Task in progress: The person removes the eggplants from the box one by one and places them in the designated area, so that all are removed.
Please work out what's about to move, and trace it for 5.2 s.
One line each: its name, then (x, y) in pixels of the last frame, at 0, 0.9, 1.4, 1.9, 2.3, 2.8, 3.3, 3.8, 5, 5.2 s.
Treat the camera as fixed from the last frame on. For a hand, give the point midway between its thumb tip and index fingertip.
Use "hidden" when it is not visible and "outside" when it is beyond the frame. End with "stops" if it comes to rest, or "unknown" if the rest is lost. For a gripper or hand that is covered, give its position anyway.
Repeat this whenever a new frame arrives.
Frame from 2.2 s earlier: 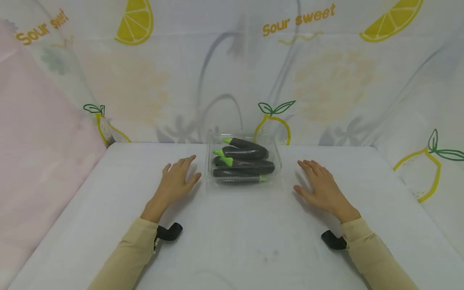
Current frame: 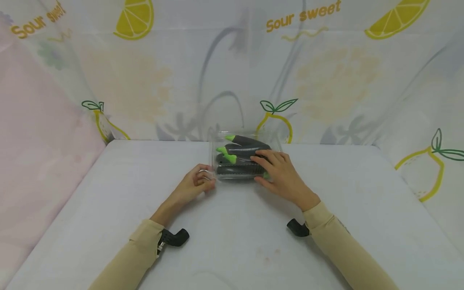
right hand: (250, 170) (247, 170) (246, 169) (229, 166) (227, 165) (224, 161) (222, 163) (219, 165) (212, 167) (211, 159)

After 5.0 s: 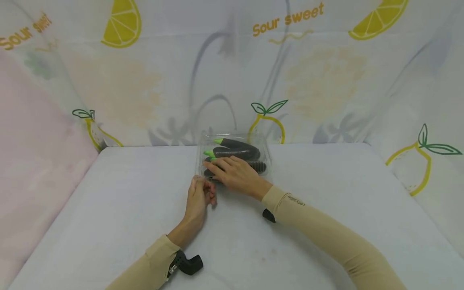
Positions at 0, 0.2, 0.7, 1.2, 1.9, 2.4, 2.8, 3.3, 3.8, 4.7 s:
clear plastic box with hinged lid: (234, 159) (234, 158) (235, 158) (235, 158) (239, 152) (240, 151) (242, 150) (242, 148) (243, 148) (246, 149)
left hand: (201, 182) (200, 183) (200, 184) (199, 189) (202, 191) (203, 192) (204, 195) (206, 197) stops
right hand: (205, 170) (203, 162) (203, 159) (203, 147) (215, 120) (218, 114) (226, 107) (227, 103) (233, 103) (237, 107)

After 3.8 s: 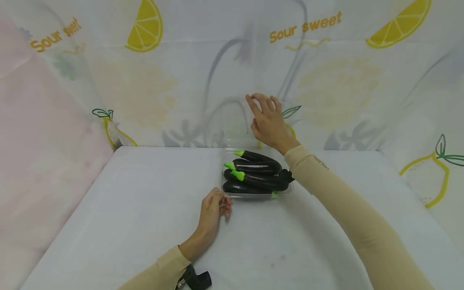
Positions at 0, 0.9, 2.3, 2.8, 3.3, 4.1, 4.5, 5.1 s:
left hand: (220, 198) (220, 199) (217, 196) (207, 175) (212, 163) (216, 165) stops
right hand: (247, 107) (251, 111) (286, 137) (289, 150) (292, 157) (271, 175) (265, 182) (263, 185)

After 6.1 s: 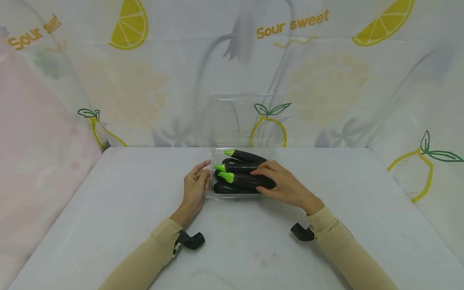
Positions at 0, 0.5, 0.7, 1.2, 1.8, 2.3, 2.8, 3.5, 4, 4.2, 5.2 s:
dark eggplant with green stem: (249, 181) (253, 173) (255, 171) (264, 163) (275, 157) (281, 155) (287, 155) (294, 159) (294, 168) (293, 169) (291, 173)
right hand: (251, 183) (256, 176) (257, 175) (264, 167) (274, 159) (280, 155) (286, 153) (293, 154) (292, 160) (292, 161) (289, 165)

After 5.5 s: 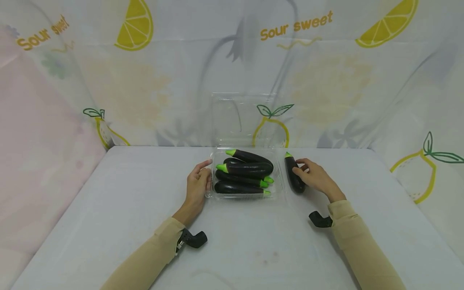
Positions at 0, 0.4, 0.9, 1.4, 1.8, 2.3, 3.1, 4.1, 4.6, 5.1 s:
right hand: (291, 165) (291, 165) (292, 164) (293, 162) (293, 158) (286, 158) (275, 163) (255, 170) (249, 173) (247, 176)

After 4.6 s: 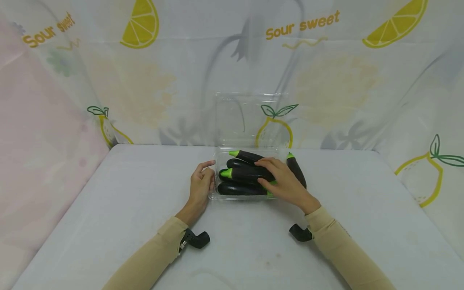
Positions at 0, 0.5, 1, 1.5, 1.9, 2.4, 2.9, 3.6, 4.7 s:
dark eggplant with green stem: (249, 174) (248, 177) (248, 178) (249, 175) (251, 172) (257, 165) (267, 160) (278, 156) (292, 148)
right hand: (253, 173) (250, 176) (249, 178) (251, 176) (253, 173) (258, 168) (266, 164) (278, 159) (293, 151)

